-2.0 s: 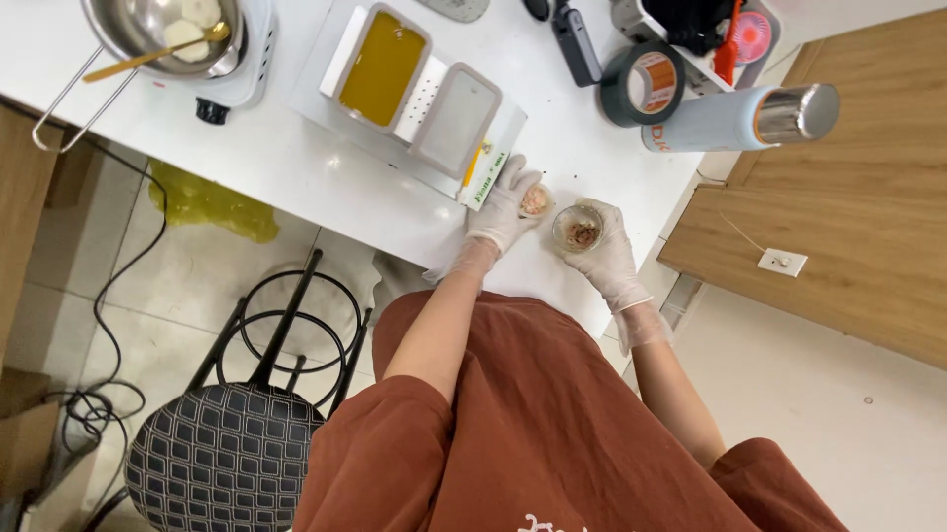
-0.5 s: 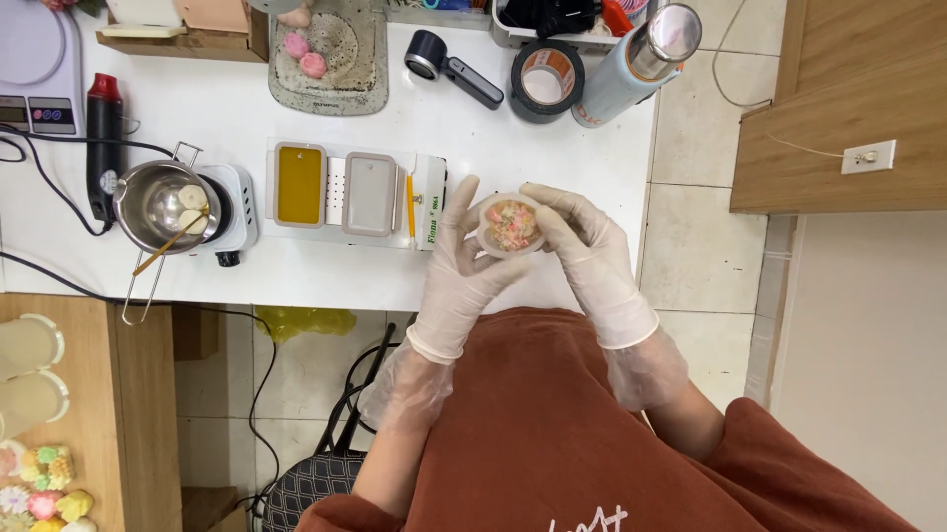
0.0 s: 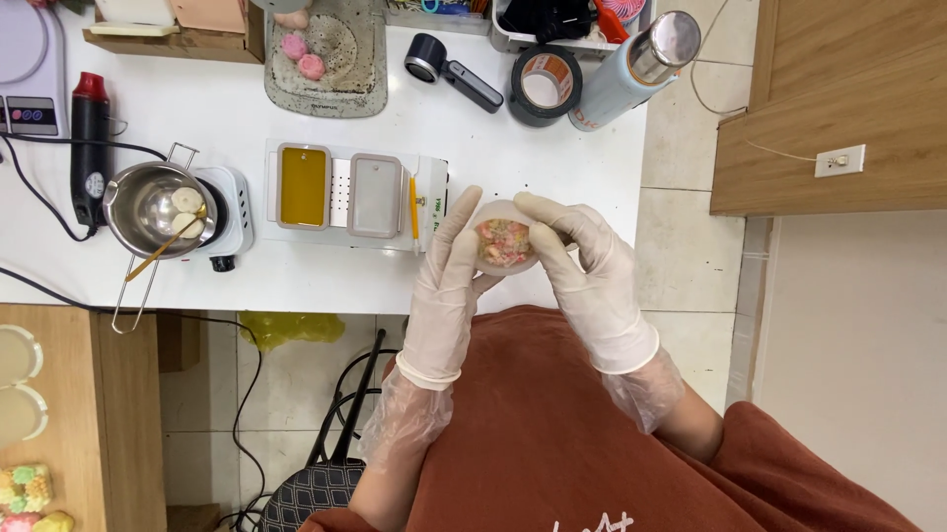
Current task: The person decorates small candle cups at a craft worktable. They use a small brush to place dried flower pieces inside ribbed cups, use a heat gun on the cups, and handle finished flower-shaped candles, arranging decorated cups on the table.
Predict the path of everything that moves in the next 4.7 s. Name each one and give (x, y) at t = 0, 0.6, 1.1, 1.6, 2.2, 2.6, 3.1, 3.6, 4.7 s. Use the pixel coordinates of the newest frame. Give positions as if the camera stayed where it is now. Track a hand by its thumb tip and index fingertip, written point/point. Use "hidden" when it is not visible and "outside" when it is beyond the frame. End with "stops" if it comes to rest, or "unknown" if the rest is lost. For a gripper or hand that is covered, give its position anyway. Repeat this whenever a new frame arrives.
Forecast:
small translucent silicone mold with colorful flakes: (503, 241) (486, 244) (478, 253) (505, 274) (515, 272) (527, 288) (552, 269) (580, 225) hidden
left hand: (466, 233)/(478, 192) (442, 241)/(479, 227) (423, 243)/(458, 231) (441, 249)/(474, 240) (455, 247)/(501, 236) (498, 247)/(530, 236) (550, 203)/(547, 219) (583, 261)/(561, 188) unknown
right hand: (537, 228)/(529, 200) (532, 224)/(515, 189) (555, 225)/(541, 197) (574, 235)/(567, 216) (562, 257)/(558, 207) (598, 220)/(550, 202) (560, 243)/(541, 234) (591, 238)/(579, 191) (613, 249)/(626, 159)

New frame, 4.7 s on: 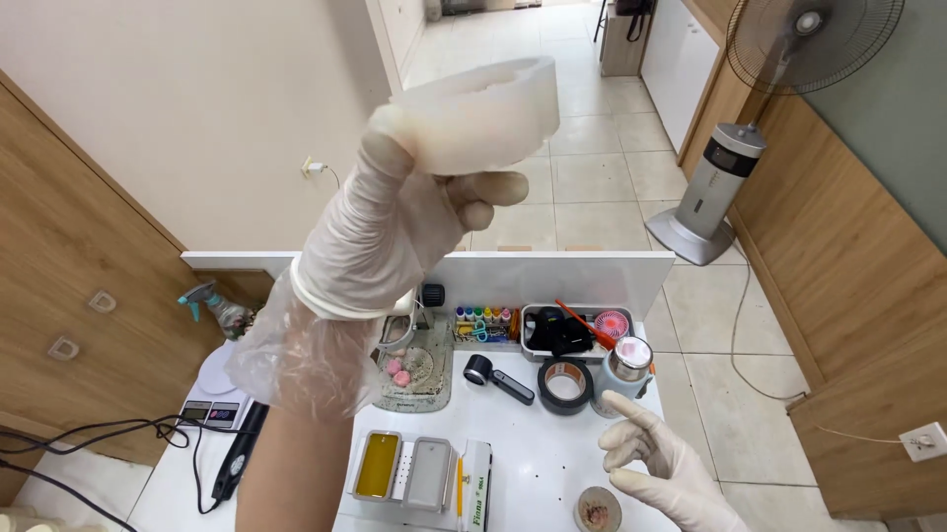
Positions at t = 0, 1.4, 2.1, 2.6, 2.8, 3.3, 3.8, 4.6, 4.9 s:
small translucent silicone mold with colorful flakes: (476, 115) (556, 431) (620, 456) (619, 461) (617, 461) (622, 467) (607, 458) (619, 459) (624, 458)
left hand: (357, 135)/(487, 111) (502, 461)/(490, 423) (545, 481)/(543, 465) (563, 493)/(558, 483) stops
right hand: (609, 476)/(605, 403) (577, 410)/(556, 401) (633, 446)/(624, 435) (622, 463)/(629, 441) (617, 467)/(624, 442) (626, 465)/(634, 446) (607, 476)/(607, 441) (624, 464)/(634, 439) (641, 452)/(635, 444)

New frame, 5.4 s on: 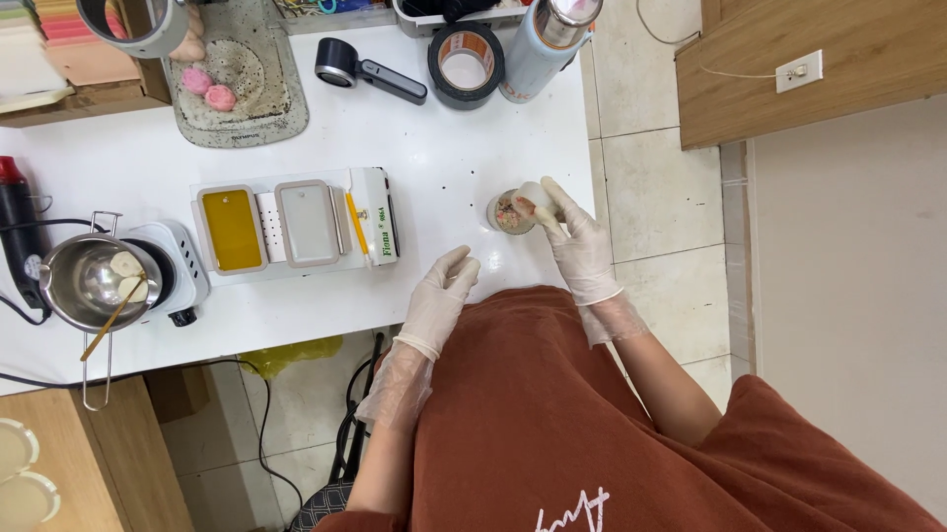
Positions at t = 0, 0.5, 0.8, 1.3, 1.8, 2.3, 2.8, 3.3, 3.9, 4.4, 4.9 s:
small translucent silicone mold with colorful flakes: (533, 202) (525, 189) (515, 176) (476, 200) (472, 208) (466, 216) (441, 217) (428, 213) stops
left hand: (475, 265)/(466, 250) (475, 267)/(466, 252) (473, 267)/(465, 252) (471, 267)/(463, 252) (470, 267)/(461, 251) (466, 267)/(457, 251) (452, 289)/(442, 274) (428, 309)/(420, 299) (438, 312)/(426, 303) (468, 298)/(454, 288) (465, 299)/(453, 293)
right hand: (534, 215)/(547, 182) (555, 188)/(527, 183) (549, 173)/(518, 163) (508, 183)/(492, 170) (499, 191)/(486, 187) (490, 201)/(476, 206) (444, 190)/(426, 189) (422, 201)/(415, 201) (463, 160)/(463, 155) (518, 211)/(512, 196) (357, 232)/(377, 217)

